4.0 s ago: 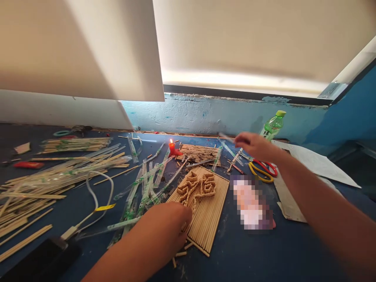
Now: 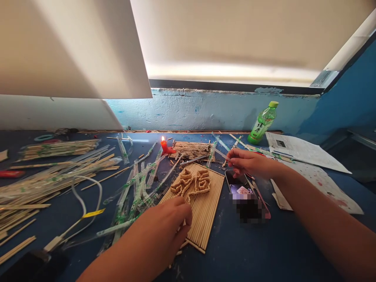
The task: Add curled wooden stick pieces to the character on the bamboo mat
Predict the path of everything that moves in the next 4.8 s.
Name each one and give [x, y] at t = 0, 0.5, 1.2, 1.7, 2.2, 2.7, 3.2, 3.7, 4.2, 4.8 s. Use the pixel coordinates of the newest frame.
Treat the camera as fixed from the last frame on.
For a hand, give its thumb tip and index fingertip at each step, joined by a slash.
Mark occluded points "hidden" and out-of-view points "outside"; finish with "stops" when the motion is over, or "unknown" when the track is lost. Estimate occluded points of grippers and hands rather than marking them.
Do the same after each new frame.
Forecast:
translucent hot glue stick: [223, 156] [219, 158] [222, 156] [243, 172] [246, 173] [244, 172] [251, 167] [211, 133] [176, 135] [170, 136]
left hand: [185, 222]/[185, 233] [189, 209]/[186, 221] [188, 206]/[189, 214] [190, 207]/[191, 216] [192, 210]/[191, 220] [193, 211]/[191, 218] [190, 205]/[193, 204] [180, 187]/[179, 182] [175, 180]/[178, 178] [179, 183]/[181, 180]
right hand: [229, 161]/[228, 162] [227, 165]/[227, 164] [229, 161]/[228, 161] [250, 195]/[249, 191] [252, 199]/[246, 189] [250, 202]/[244, 186] [249, 180]/[249, 180] [216, 141]/[215, 142] [183, 140]/[183, 141] [177, 140]/[176, 141]

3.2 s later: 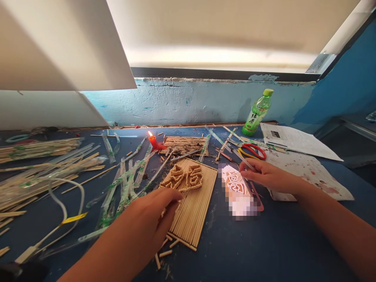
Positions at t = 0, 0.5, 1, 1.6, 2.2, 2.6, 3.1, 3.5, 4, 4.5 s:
translucent hot glue stick: [244, 161] [201, 126] [164, 129] [158, 131] [171, 129] [171, 133] [168, 134] [167, 133] [159, 136] [157, 136]
bamboo mat with stick character: [189, 200] [189, 200] [189, 200] [189, 200] [178, 190] [180, 205] stops
left hand: [178, 204]/[182, 203] [164, 187]/[164, 182] [160, 179]/[164, 177] [164, 182]/[167, 179] [191, 223]/[206, 209] [236, 244]/[240, 202] [244, 243]/[245, 221] [234, 257]/[234, 253] [238, 269]/[229, 270] [239, 278]/[232, 273]
right hand: [242, 174]/[242, 174] [206, 135]/[206, 135] [172, 134]/[172, 136] [166, 135]/[165, 136] [179, 134]/[179, 136] [179, 137]/[179, 138] [177, 137]/[176, 139] [175, 136]/[175, 138] [165, 139]/[165, 140] [164, 139]/[164, 140]

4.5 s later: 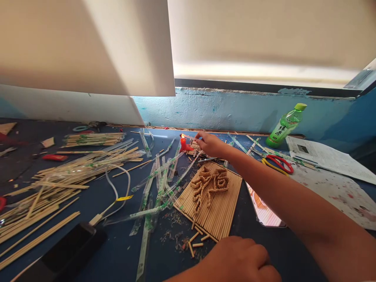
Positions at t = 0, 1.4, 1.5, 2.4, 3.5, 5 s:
translucent hot glue stick: [191, 138] [199, 137] [195, 137] [203, 141] [218, 163] [219, 164]
short wooden stick piece: hidden [212, 171] [214, 173] [205, 162] [201, 159] [200, 158]
left hand: outside/[262, 277] [213, 173]/[210, 172] [215, 175]/[213, 175] [208, 164]/[204, 164] [203, 162]/[200, 162] [202, 161]/[199, 162]
right hand: [197, 141]/[196, 142] [206, 142]/[204, 142] [202, 141]/[199, 142] [208, 144]/[206, 149] [229, 171]/[224, 173] [229, 166]/[226, 176]

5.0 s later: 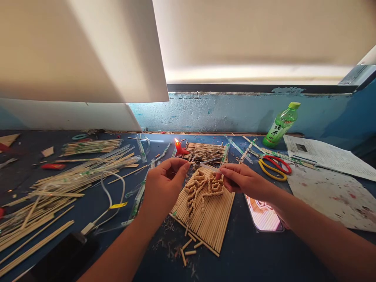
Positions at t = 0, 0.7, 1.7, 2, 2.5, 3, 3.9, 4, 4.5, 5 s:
translucent hot glue stick: [210, 168] [217, 155] [227, 158] [228, 158] [228, 159] hidden hidden hidden hidden hidden
short wooden stick piece: [190, 163] [190, 164] [197, 172] [198, 174] [199, 176] [200, 177] [200, 176] [200, 176] [201, 179] [202, 179]
left hand: [192, 166]/[189, 166] [192, 166]/[190, 169] [200, 176]/[198, 174] [201, 177]/[198, 176] [202, 178]/[199, 179] [203, 179]/[201, 179] [202, 176]/[200, 183] [201, 176]/[199, 182] [203, 178]/[201, 184] [203, 180]/[202, 185]
right hand: [221, 169]/[218, 180] [227, 162]/[222, 170] [231, 162]/[231, 163] [234, 164]/[232, 164] [233, 164]/[233, 164] [227, 160]/[226, 158] [214, 191]/[212, 191] [214, 199]/[210, 199] [204, 216]/[202, 218] [204, 215]/[201, 219]

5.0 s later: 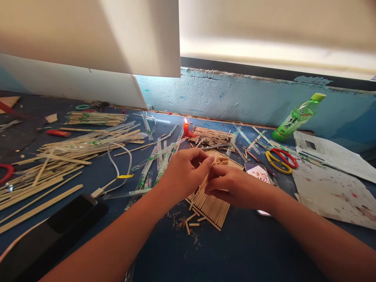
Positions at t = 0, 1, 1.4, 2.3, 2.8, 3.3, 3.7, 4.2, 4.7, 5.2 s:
translucent hot glue stick: hidden hidden hidden hidden hidden hidden hidden [239, 151] [252, 127] [296, 100]
short wooden stick piece: hidden hidden hidden hidden [190, 219] [206, 187] [221, 159] [218, 158] [216, 156] [214, 154]
left hand: [215, 160]/[212, 166] [214, 160]/[212, 166] [215, 160]/[212, 166] [214, 156]/[210, 164] [216, 158]/[210, 166] [218, 158]/[213, 167] [223, 161]/[224, 159] [220, 161]/[217, 156] [218, 158]/[214, 155] [215, 156]/[211, 154]
right hand: [212, 193]/[208, 197] [212, 194]/[206, 198] [213, 194]/[209, 199] [215, 207]/[209, 210] [205, 212]/[202, 216] [215, 191]/[215, 198] [231, 161]/[224, 159] [240, 151]/[239, 152] [253, 133]/[251, 135] [293, 111]/[290, 115]

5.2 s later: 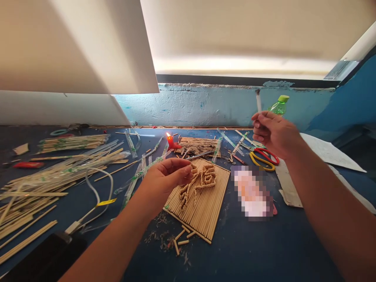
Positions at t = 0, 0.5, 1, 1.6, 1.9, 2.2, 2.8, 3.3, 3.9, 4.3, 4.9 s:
translucent hot glue stick: [259, 106] [225, 124] [182, 132] [176, 131] [176, 131] [175, 133] [176, 132] [175, 132] [176, 132] [197, 134] [216, 145]
short wooden stick piece: [193, 166] [192, 165] [200, 176] [189, 166] [188, 165] [189, 165] [189, 165] [189, 165] [190, 166] [190, 166] [185, 157]
left hand: [193, 168]/[191, 166] [192, 165]/[190, 164] [202, 178]/[200, 175] [193, 168]/[191, 166] [192, 167]/[190, 165] [193, 168]/[191, 166] [193, 168]/[192, 166] [193, 168]/[191, 166] [193, 169]/[192, 167] [192, 167]/[190, 166] [185, 161]/[181, 158]
right hand: [259, 116]/[258, 120] [232, 132]/[229, 135] [190, 136]/[189, 137] [183, 133]/[183, 135] [184, 133]/[183, 134] [183, 133]/[182, 134] [184, 133]/[182, 134] [184, 132]/[182, 134] [184, 132]/[183, 134] [205, 138]/[202, 142] [222, 149]/[222, 151]

